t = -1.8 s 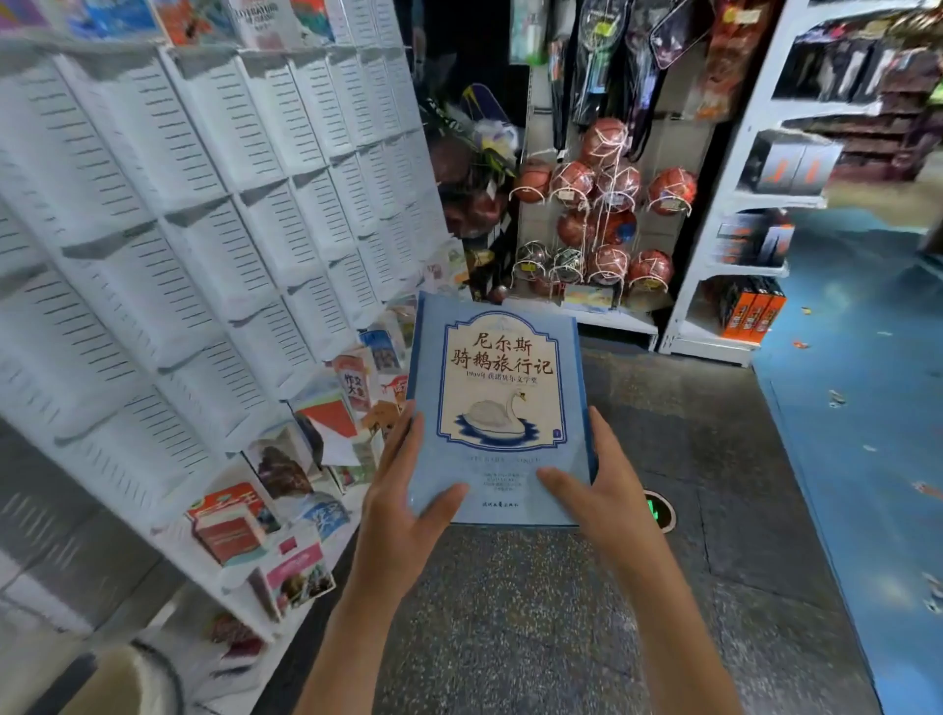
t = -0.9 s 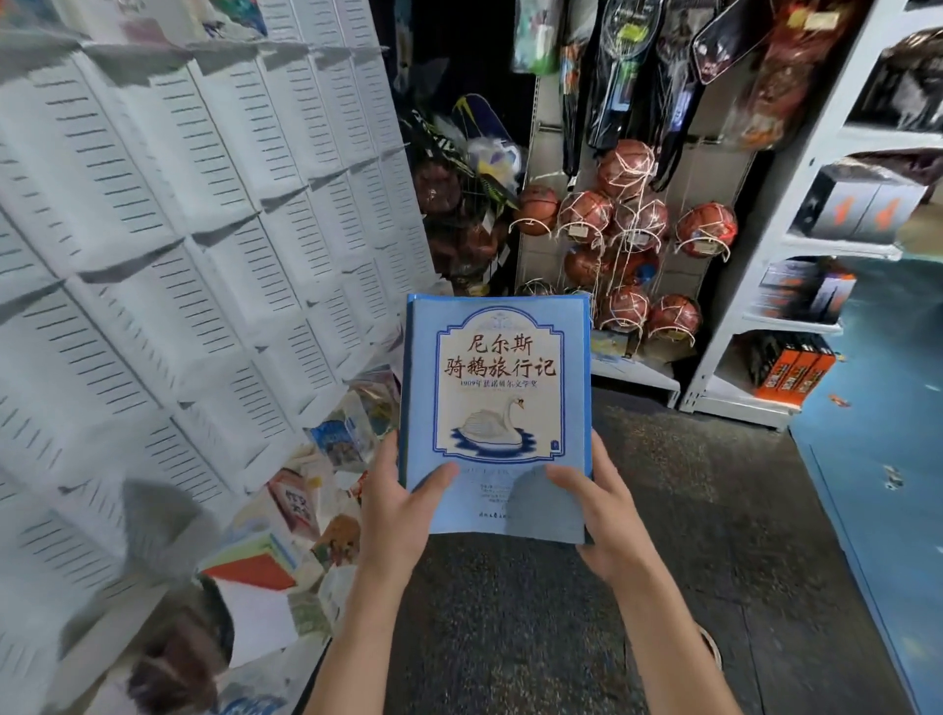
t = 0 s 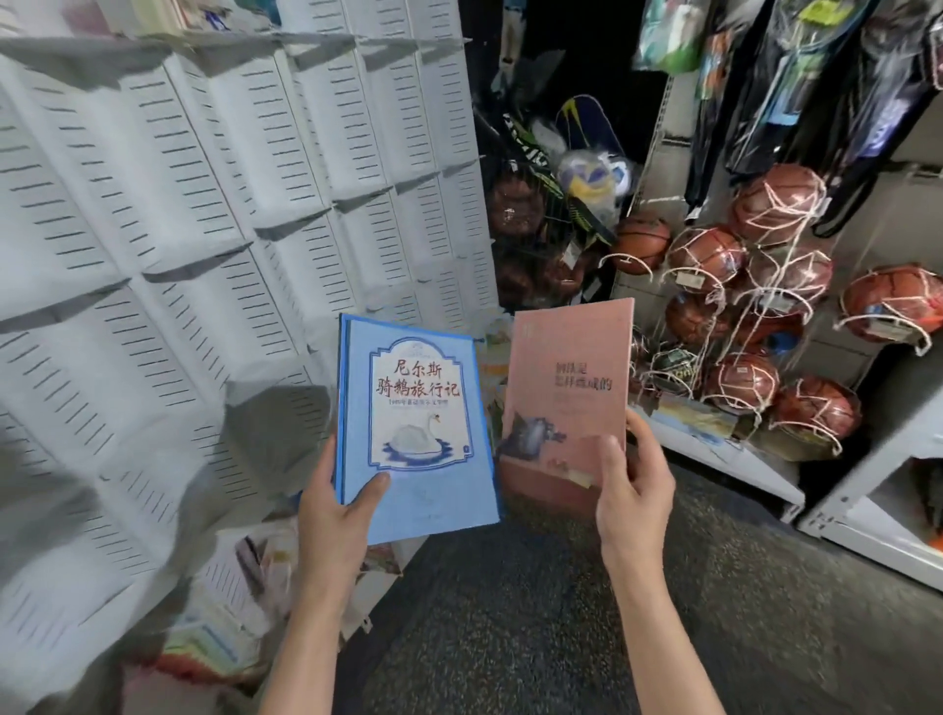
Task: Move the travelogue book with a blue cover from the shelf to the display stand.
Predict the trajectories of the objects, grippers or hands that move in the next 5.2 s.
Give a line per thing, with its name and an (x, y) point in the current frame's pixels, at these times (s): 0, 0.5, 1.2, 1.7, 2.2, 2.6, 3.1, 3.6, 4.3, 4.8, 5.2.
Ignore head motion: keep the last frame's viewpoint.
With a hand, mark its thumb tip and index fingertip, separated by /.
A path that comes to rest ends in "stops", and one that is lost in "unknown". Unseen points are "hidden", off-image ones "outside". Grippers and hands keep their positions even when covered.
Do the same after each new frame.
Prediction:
blue swan-cover travelogue book bundle: (414, 427) (385, 351) (307, 260) (286, 174) (348, 49) outside outside outside outside outside outside
pink book: (567, 405) (470, 352) (381, 293) (354, 223) (376, 116) (368, 59) outside outside outside outside outside
left hand: (387, 472)/(360, 426) (385, 383)/(373, 359) (334, 311)/(310, 279) (332, 229)/(286, 194) (382, 126)/(348, 83) (378, 65)/(349, 24) outside outside outside outside outside
right hand: (610, 432)/(611, 404) (519, 360)/(511, 341) (401, 309)/(421, 267) (379, 233)/(395, 191) (416, 123)/(425, 83) (404, 63)/(418, 26) outside outside (346, 14)/outside (351, 18)/outside (372, 24)/outside

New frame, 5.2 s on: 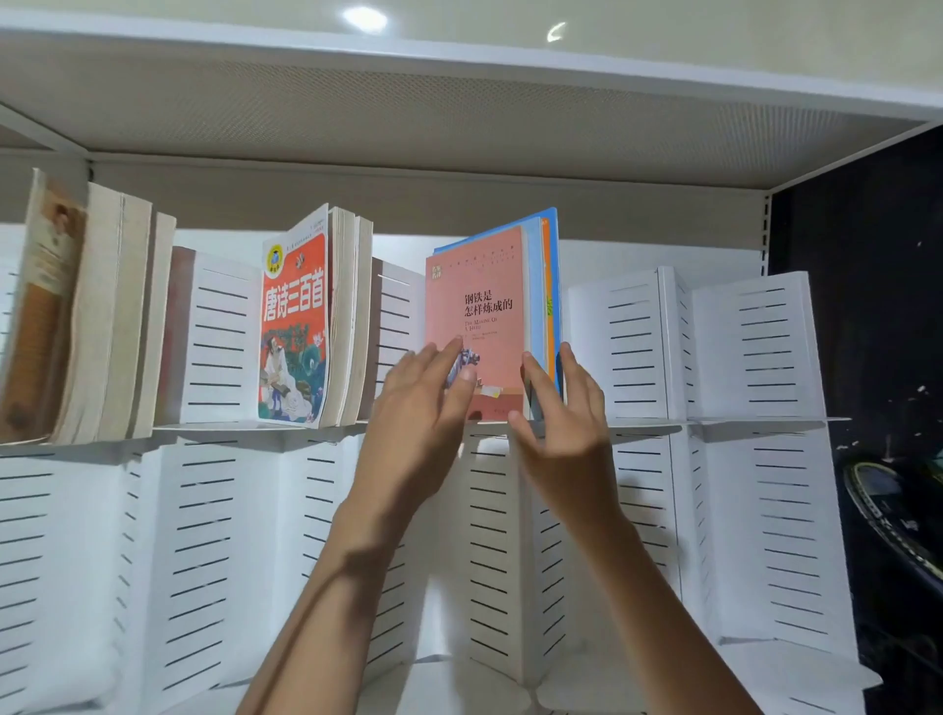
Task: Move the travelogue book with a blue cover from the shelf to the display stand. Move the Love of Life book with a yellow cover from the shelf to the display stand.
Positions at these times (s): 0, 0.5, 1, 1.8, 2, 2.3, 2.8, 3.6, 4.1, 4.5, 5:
blue swan-cover travelogue book bundle: (538, 302) (548, 340) hidden hidden hidden hidden hidden hidden hidden hidden hidden
left hand: (465, 368)/(460, 337) (348, 600)/(334, 512) unknown
right hand: (519, 409)/(528, 361) (446, 565)/(456, 483) outside unknown

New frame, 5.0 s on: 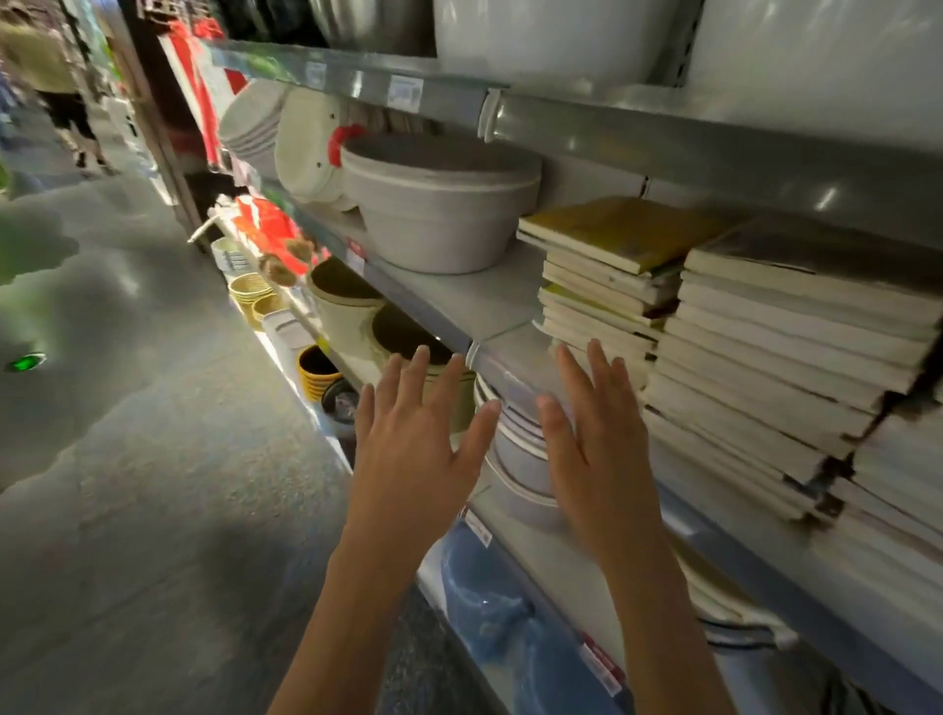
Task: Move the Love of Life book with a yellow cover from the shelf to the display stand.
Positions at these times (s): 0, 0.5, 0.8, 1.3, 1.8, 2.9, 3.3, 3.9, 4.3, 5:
yellow-cover book bundle: (626, 231) (626, 231) (626, 231) (606, 224) (583, 224) (568, 248) (547, 260) (492, 302) (479, 401) outside
cream and blue Love of Life book: hidden hidden hidden hidden hidden hidden hidden (527, 194) (530, 262) hidden
left hand: (491, 398)/(459, 345) (525, 281)/(509, 255) (538, 258)/(526, 211) (559, 270)/(577, 231) (539, 273)/(555, 231) (515, 256)/(527, 231) (497, 269)/(508, 235) (430, 304)/(460, 257) (431, 378)/(458, 335) outside
right hand: (549, 396)/(558, 344) (565, 284)/(588, 255) (576, 272)/(604, 243) (586, 278)/(608, 249) (565, 271)/(586, 254) (571, 298)/(621, 279) (567, 292)/(611, 293) (499, 336)/(538, 321) (466, 453)/(535, 434) unknown

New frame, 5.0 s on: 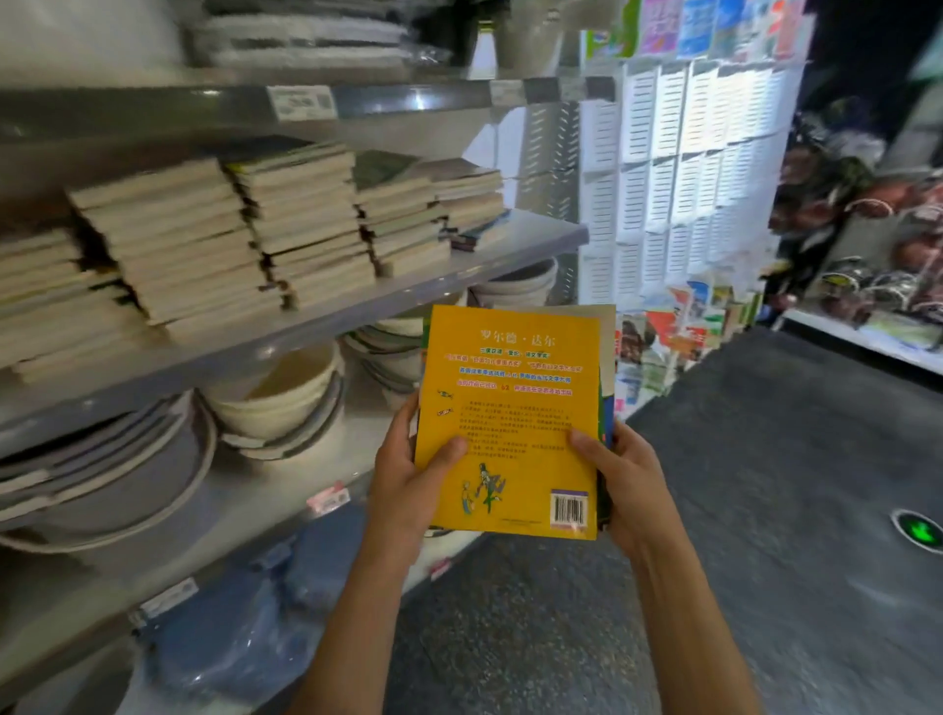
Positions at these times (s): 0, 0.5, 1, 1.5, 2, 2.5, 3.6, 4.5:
yellow-cover book bundle: (508, 420) (622, 396) (656, 322) (748, 301) (865, 269) (853, 221) (858, 146) (826, 100)
cream and blue Love of Life book: (606, 376) (740, 400) (767, 301) (807, 318) (920, 284) (897, 230) (884, 158) (845, 110)
left hand: (460, 438)/(438, 393) (579, 404)/(566, 369) (633, 325)/(622, 306) (763, 303)/(747, 292) (894, 279)/(879, 263) (880, 228)/(846, 219) (874, 165)/(860, 147) (839, 117)/(827, 102)
right hand: (569, 433)/(568, 409) (743, 416)/(721, 409) (810, 323)/(788, 316) (831, 335)/(830, 331) (942, 293)/outside (918, 242)/outside (900, 165)/(911, 158) (856, 117)/(864, 109)

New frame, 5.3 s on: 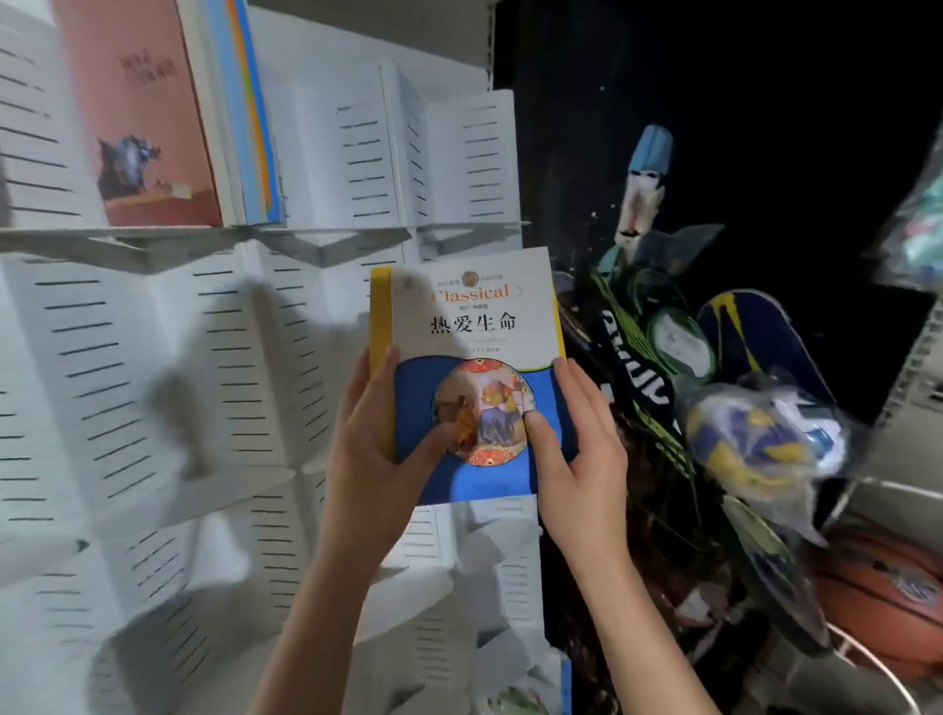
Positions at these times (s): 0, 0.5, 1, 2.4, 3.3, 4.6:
yellow-cover book bundle: (382, 324) (349, 130) (329, 73) (419, 96) (417, 115) hidden
cream and blue Love of Life book: (474, 374) (442, 181) (403, 127) (365, 133) (364, 128) hidden
left hand: (447, 422)/(393, 340) (420, 217)/(356, 148) (379, 143)/(334, 84) (358, 159)/(360, 141) (377, 150)/(374, 154) unknown
right hand: (531, 411)/(553, 358) (491, 216)/(515, 173) (444, 159)/(469, 124) (393, 184)/(422, 127) (427, 196)/(432, 146) unknown

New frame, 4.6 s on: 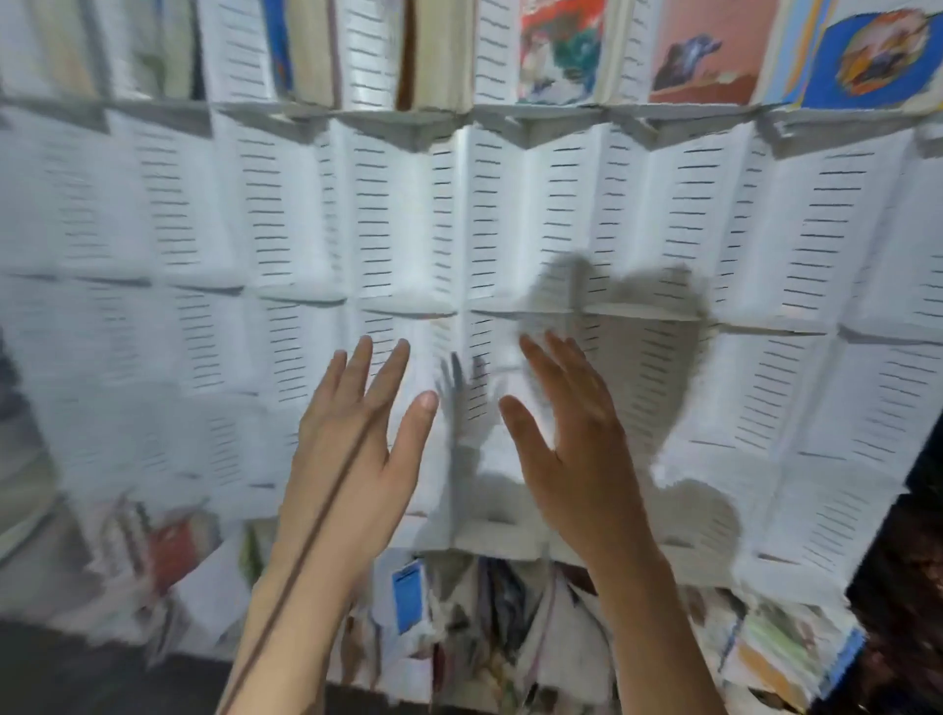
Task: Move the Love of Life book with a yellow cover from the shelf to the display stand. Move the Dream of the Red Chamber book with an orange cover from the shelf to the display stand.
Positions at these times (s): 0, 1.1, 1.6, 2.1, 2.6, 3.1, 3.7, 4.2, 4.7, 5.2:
left hand: (423, 394)/(404, 337) outside outside outside outside outside outside outside outside outside
right hand: (505, 394)/(514, 332) outside outside outside outside outside outside outside outside outside

